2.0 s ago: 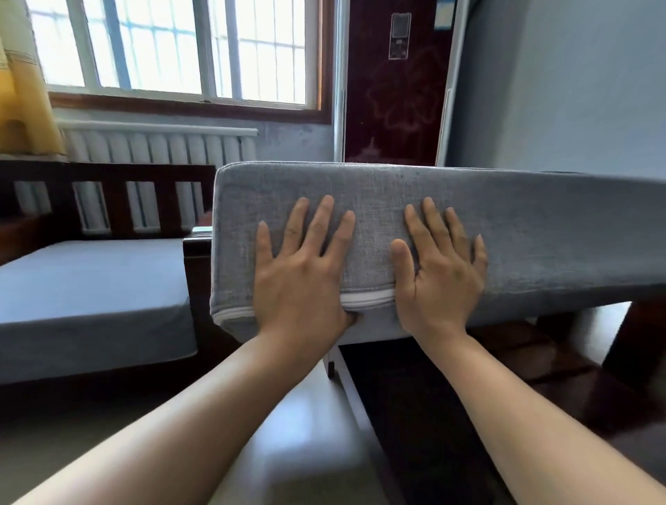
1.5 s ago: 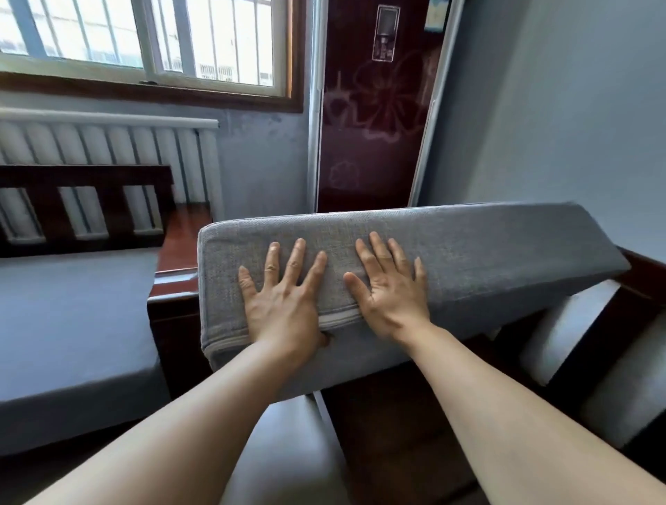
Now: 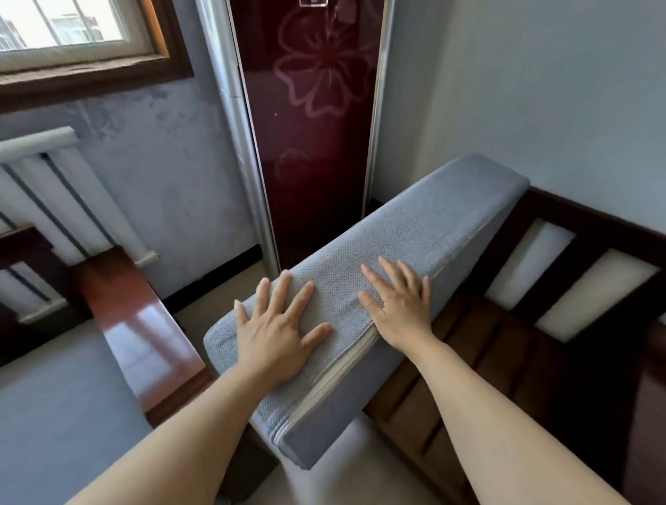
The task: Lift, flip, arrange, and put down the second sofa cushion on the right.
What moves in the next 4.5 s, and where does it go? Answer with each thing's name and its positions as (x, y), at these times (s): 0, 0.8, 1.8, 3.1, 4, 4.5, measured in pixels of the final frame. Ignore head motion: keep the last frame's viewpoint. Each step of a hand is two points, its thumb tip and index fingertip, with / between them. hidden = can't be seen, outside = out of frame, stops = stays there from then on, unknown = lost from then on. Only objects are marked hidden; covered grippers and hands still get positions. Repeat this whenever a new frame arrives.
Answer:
gray fabric sofa cushion: (375, 297) (330, 294) (424, 227) (424, 239) (448, 240) (491, 247)
left hand: (330, 321)/(311, 278) (272, 320)/(283, 283) (391, 235)/(386, 212) (410, 236)/(389, 231) (435, 227)/(425, 211) (480, 231)/(454, 225)
right hand: (360, 291)/(361, 263) (290, 342)/(328, 324) (408, 259)/(431, 246) (409, 262)/(478, 272) (449, 249)/(486, 251) (496, 240)/(524, 245)

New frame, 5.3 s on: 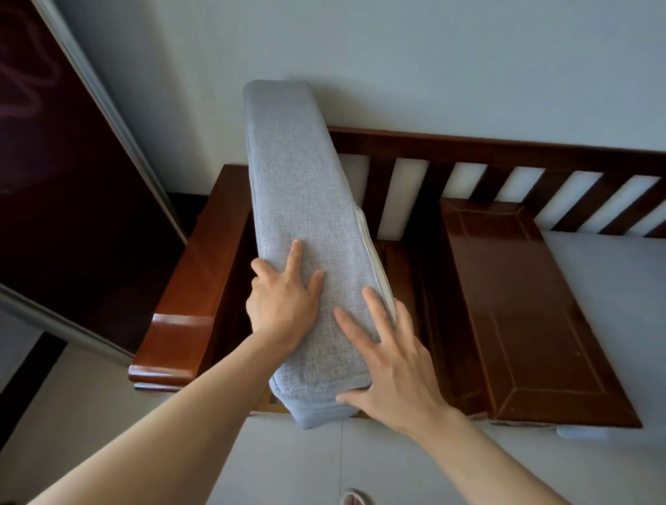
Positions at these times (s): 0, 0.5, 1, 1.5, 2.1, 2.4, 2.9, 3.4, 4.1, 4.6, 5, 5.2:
gray fabric sofa cushion: (317, 250) (354, 267) (351, 248) (359, 257) (337, 260) (305, 240) (274, 253) (287, 277) (299, 279) (291, 276) (285, 274) (277, 273)
left hand: (320, 264)/(294, 235) (336, 297)/(319, 258) (355, 250)/(335, 215) (375, 282)/(346, 234) (332, 280)/(297, 241) (243, 263)/(200, 268) (151, 265)/(131, 292) (142, 289)/(139, 315) (151, 300)/(146, 320) (201, 324)/(179, 292) (251, 389)/(274, 340) (251, 392)/(275, 335)
right hand: (336, 414)/(338, 312) (304, 487)/(337, 367) (337, 416)/(350, 312) (358, 443)/(377, 333) (336, 429)/(338, 329) (248, 415)/(249, 320) (163, 386)/(159, 303) (149, 399)/(171, 307) (226, 403)/(214, 323) (244, 398)/(247, 330) (309, 392)/(304, 347) (311, 387)/(303, 345)

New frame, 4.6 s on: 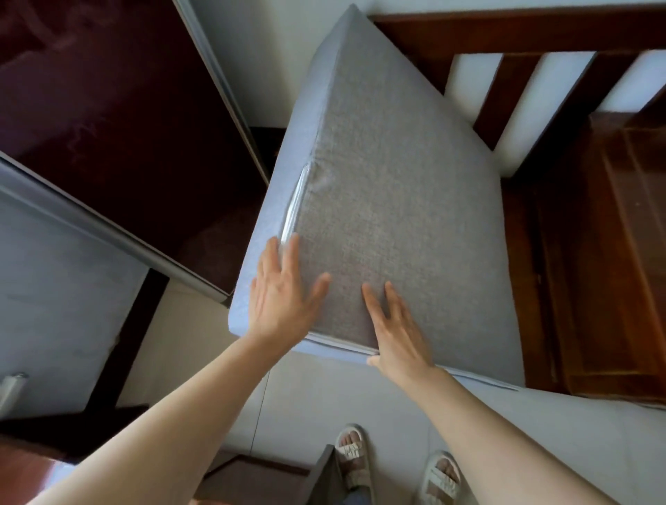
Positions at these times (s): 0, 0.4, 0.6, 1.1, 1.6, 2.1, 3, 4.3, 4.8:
gray fabric sofa cushion: (385, 219) (374, 216) (365, 215) (365, 225) (362, 200) (362, 200) (362, 200) (362, 200) (366, 240)
left hand: (326, 271)/(295, 231) (370, 346)/(397, 292) (369, 349)/(397, 286) (405, 288)/(400, 237) (399, 168)/(400, 134) (392, 22)/outside (504, 143)/(508, 117) (388, 166)/(394, 125) (423, 284)/(410, 249)
right hand: (365, 355)/(367, 280) (431, 353)/(425, 302) (430, 347)/(422, 299) (430, 311)/(437, 264) (416, 183)/(430, 149) (453, 17)/(466, 1) (526, 145)/(538, 135) (425, 144)/(432, 122) (437, 271)/(450, 250)

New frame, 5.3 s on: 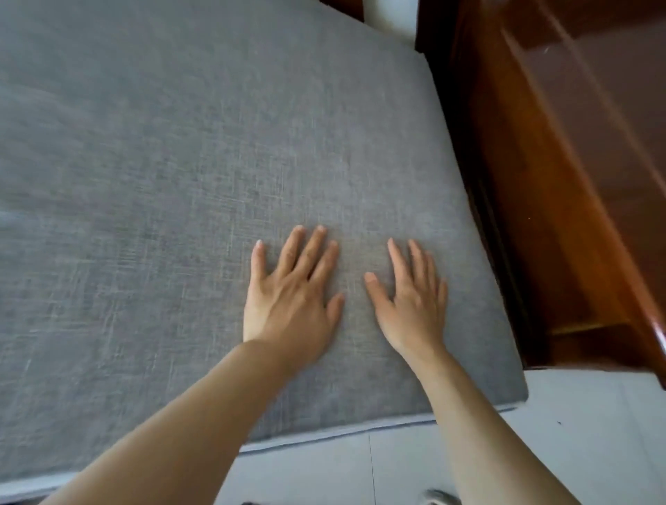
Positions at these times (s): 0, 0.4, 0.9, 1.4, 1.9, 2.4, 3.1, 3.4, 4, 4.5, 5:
gray fabric sofa cushion: (239, 208) (241, 206) (269, 205) (291, 197) (307, 199) (301, 184) (280, 140) (307, 120) (300, 113) (178, 173) (173, 178)
left hand: (344, 287)/(332, 239) (334, 309)/(327, 247) (124, 337)/(106, 251) outside outside outside unknown
right hand: (367, 276)/(391, 241) (390, 324)/(415, 279) (149, 394)/(187, 282) outside outside outside unknown

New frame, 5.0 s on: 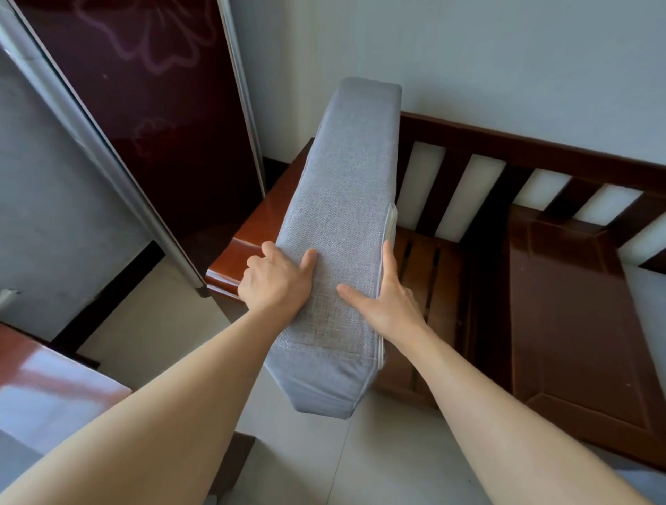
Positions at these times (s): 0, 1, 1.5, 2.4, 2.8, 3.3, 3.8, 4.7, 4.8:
gray fabric sofa cushion: (338, 239) (332, 219) (354, 247) (462, 264) (489, 280) (493, 298) (503, 309) (506, 317) (506, 320)
left hand: (312, 246)/(272, 255) (269, 213)/(238, 232) (293, 269)/(262, 303) (435, 280)/(391, 301) (462, 318)/(428, 336) (507, 393)/(497, 327) (512, 396)/(510, 335) (529, 395)/(526, 377) (532, 396)/(528, 376)
right hand: (334, 283)/(387, 235) (368, 238)/(322, 197) (370, 268)/(334, 232) (466, 289)/(456, 252) (477, 318)/(481, 284) (494, 336)/(502, 298) (514, 358)/(509, 303) (521, 331)/(515, 298) (522, 333)/(516, 300)

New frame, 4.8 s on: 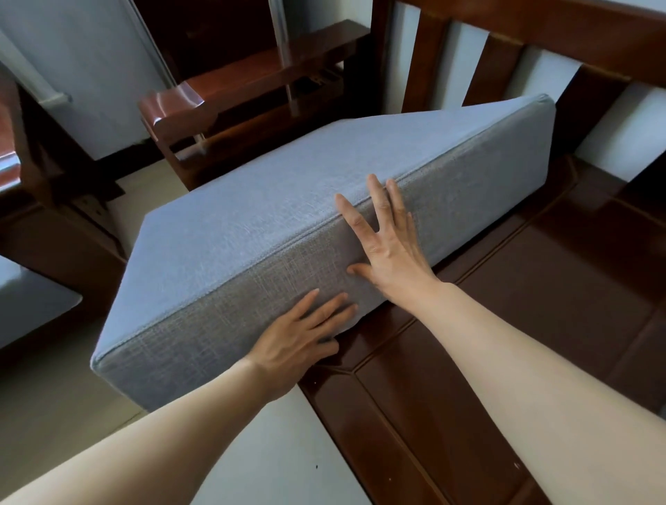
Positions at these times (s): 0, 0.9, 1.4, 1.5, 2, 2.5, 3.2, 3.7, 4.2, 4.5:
gray fabric sofa cushion: (328, 229) (295, 207) (263, 184) (268, 174) (317, 145) (335, 155) (336, 147) (327, 158) (315, 149) (332, 171)
left hand: (313, 355)/(339, 336) (300, 269)/(341, 232) (290, 223)/(333, 195) (308, 209)/(349, 184) (380, 187)/(420, 173) (420, 185)/(426, 203) (430, 166)/(419, 166) (422, 178)/(406, 170) (415, 156)/(398, 153) (429, 187)/(419, 188)
right hand: (351, 265)/(340, 194) (371, 225)/(360, 193) (328, 211)/(385, 188) (327, 207)/(397, 194) (370, 193)/(417, 189) (368, 197)/(369, 237) (374, 172)/(354, 209) (364, 184)/(347, 221) (352, 170)/(335, 203) (373, 198)/(359, 231)

